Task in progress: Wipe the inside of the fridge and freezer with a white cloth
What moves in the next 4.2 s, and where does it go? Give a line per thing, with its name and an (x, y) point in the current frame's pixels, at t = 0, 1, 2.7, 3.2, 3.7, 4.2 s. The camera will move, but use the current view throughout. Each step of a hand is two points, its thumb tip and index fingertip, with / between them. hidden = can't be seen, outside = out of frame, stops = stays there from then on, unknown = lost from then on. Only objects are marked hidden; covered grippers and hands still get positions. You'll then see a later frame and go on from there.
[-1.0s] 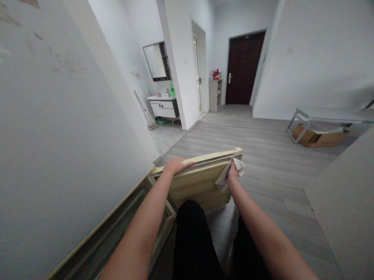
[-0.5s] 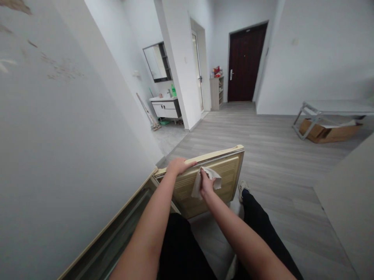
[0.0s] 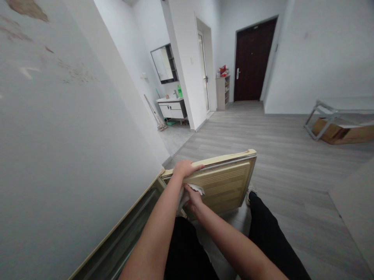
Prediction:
white cloth: (191, 192) (242, 176) (239, 170) (194, 196) (218, 190) (238, 188)
right hand: (185, 185)/(186, 185) (250, 171)/(246, 170) (232, 168)/(239, 165) (172, 209)/(179, 189) (216, 199)/(211, 192) (233, 194)/(237, 185)

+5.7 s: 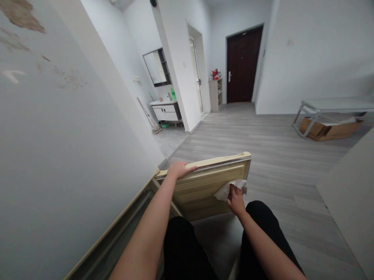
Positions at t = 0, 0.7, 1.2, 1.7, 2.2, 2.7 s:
right hand: (229, 196)/(229, 185) (229, 196)/(230, 185) (229, 196)/(230, 185) (229, 197)/(230, 185) (229, 196)/(230, 185) (225, 186)/(238, 178)

